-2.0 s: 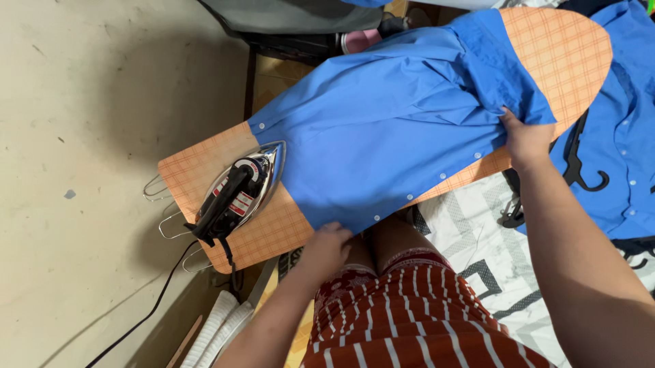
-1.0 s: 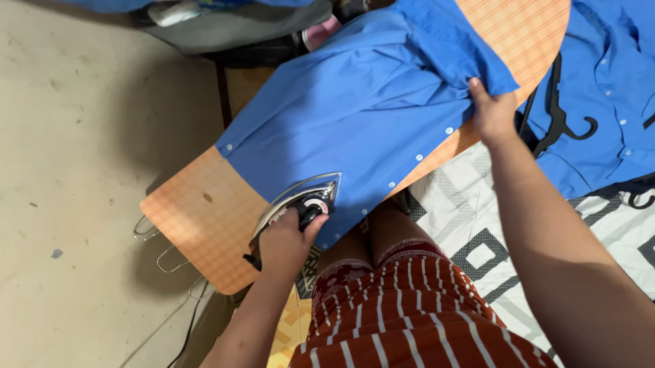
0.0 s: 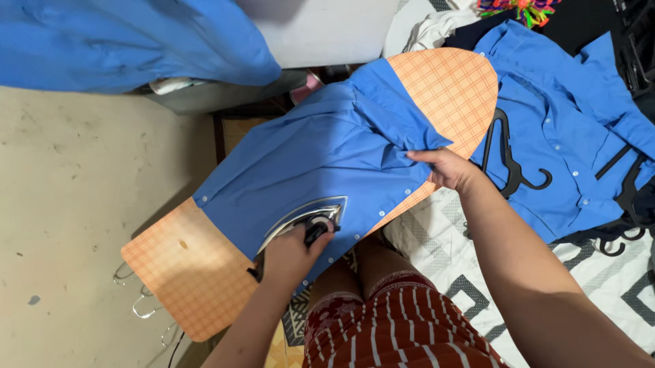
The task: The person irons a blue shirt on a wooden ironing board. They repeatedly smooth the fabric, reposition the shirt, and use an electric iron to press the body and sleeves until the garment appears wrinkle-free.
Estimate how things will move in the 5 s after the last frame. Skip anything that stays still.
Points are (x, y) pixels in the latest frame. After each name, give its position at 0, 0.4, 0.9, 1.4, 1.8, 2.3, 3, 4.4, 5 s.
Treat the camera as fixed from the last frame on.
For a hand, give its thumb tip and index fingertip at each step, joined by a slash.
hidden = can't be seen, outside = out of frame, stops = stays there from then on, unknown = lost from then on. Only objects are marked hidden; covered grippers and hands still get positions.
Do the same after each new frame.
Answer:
black and chrome electric iron: (301, 230) (314, 225) (316, 216) (303, 232) (365, 185) (354, 194) (370, 187) (265, 254) (296, 240)
blue button-up shirt: (322, 164) (334, 161) (328, 153) (331, 157) (325, 155) (322, 152) (326, 152) (336, 158) (347, 152)
left hand: (333, 236)/(304, 245) (349, 231)/(319, 237) (351, 220)/(323, 229) (335, 238)/(308, 243) (410, 186)/(377, 194) (401, 200)/(369, 209) (416, 194)/(380, 199) (291, 266)/(268, 263) (326, 243)/(302, 244)
right hand: (414, 153)/(407, 148) (424, 153)/(423, 138) (428, 132)/(416, 133) (434, 141)/(433, 129) (433, 140)/(444, 123) (431, 146)/(445, 131) (438, 147)/(445, 132) (443, 138)/(445, 127) (450, 128)/(456, 115)

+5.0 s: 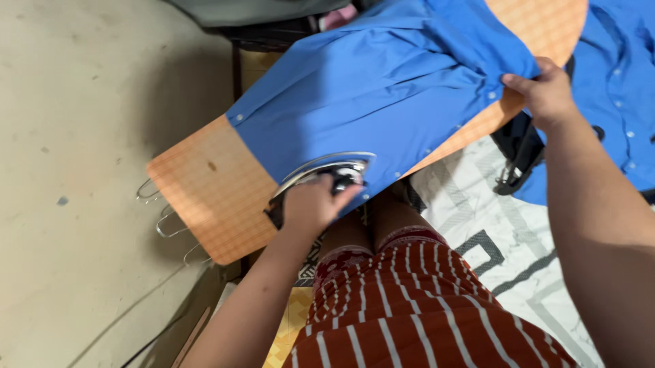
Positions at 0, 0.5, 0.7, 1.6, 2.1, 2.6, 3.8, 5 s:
black and chrome electric iron: (319, 184) (214, 218) (204, 211) (202, 218) (202, 218) (215, 212) (276, 172) (312, 154)
blue button-up shirt: (379, 97) (380, 102) (381, 101) (359, 75) (381, 75) (389, 75) (375, 69) (384, 67)
left hand: (353, 190)/(324, 189) (188, 195)/(190, 214) (220, 172)/(199, 175) (323, 191)/(312, 179) (330, 205)/(321, 188) (176, 195)/(170, 205) (315, 181)/(289, 188) (358, 160)/(328, 169)
right hand: (504, 79)/(512, 64) (505, 61)/(508, 56) (511, 54)/(497, 51) (471, 66)/(477, 46) (511, 52)/(525, 35) (494, 64)/(522, 33) (494, 50)/(498, 52) (502, 51)/(506, 52)

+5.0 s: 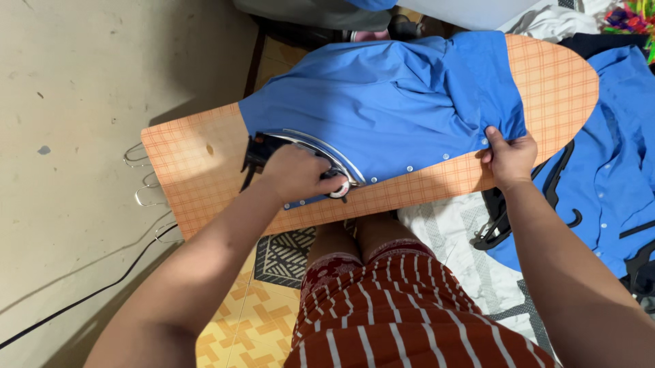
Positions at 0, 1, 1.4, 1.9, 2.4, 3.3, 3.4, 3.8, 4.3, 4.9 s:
black and chrome electric iron: (302, 164) (335, 152) (300, 149) (262, 160) (281, 164) (215, 183) (198, 189) (105, 221) (128, 210) (153, 218)
blue button-up shirt: (389, 107) (388, 104) (386, 106) (383, 107) (371, 106) (363, 99) (366, 101) (361, 101) (282, 112) (203, 67)
left hand: (342, 182)/(312, 182) (379, 160)/(351, 160) (341, 153)/(317, 154) (301, 153)/(286, 155) (311, 137)/(297, 155) (199, 157)/(206, 173) (164, 166)/(178, 180) (43, 203)/(77, 213) (82, 186)/(108, 201) (120, 200)/(119, 206)
right hand: (489, 128)/(493, 131) (495, 124)/(491, 132) (496, 123)/(492, 130) (496, 116)/(492, 125) (483, 114)/(478, 124) (476, 109)/(472, 118) (477, 111)/(473, 121) (456, 101)/(460, 98) (337, 37)/(320, 15) outside

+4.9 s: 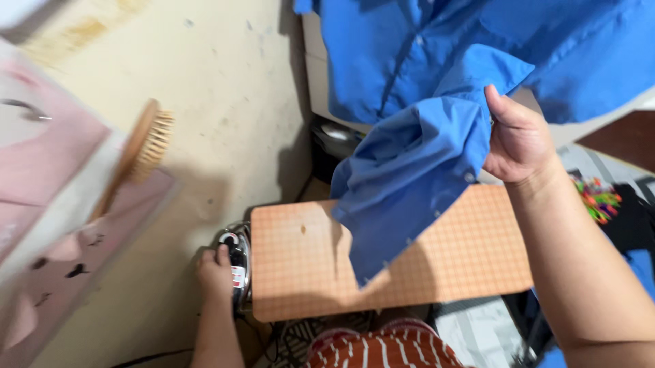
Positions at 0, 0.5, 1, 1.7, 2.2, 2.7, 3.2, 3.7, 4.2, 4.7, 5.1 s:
black and chrome electric iron: (235, 268) (285, 288) stops
blue button-up shirt: (420, 158) (428, 140) (430, 145) (454, 150) (476, 105) (482, 99) (463, 142) (509, 117) (502, 134) (529, 117) (497, 129)
left hand: (223, 243)/(214, 250) (369, 150)/(388, 152) (479, 151)/(490, 161) (415, 235)/(406, 205) (220, 356)/(166, 344) (366, 222)/(382, 198) (278, 270)/(263, 218) (399, 240)/(413, 211) (324, 281)/(291, 268) (324, 258)/(312, 245) (336, 280)/(338, 262)
right hand: (498, 87)/(460, 94) (474, 21)/(431, 45) (467, 66)/(445, 112) (498, 33)/(453, 53) outside (543, 29)/(509, 11) (544, 63)/(498, 18) (587, 54)/(542, 13) (593, 47)/(546, 11) outside outside/(522, 10)

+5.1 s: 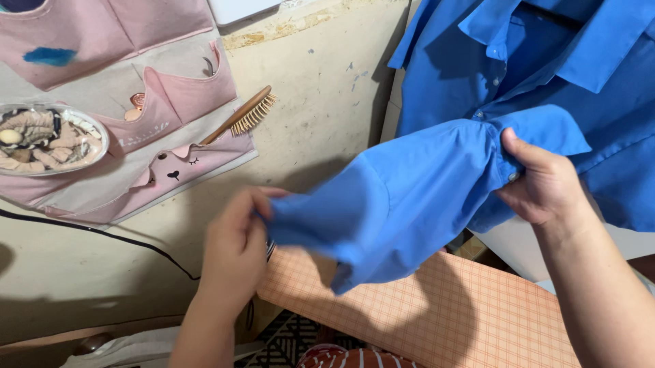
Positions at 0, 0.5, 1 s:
blue button-up shirt: (420, 194) (449, 177) (434, 185)
left hand: (260, 227)/(266, 214) (266, 199)/(258, 183) (263, 166)/(255, 159)
right hand: (513, 133)/(487, 137) (572, 141)/(538, 130) (572, 142)/(554, 118)

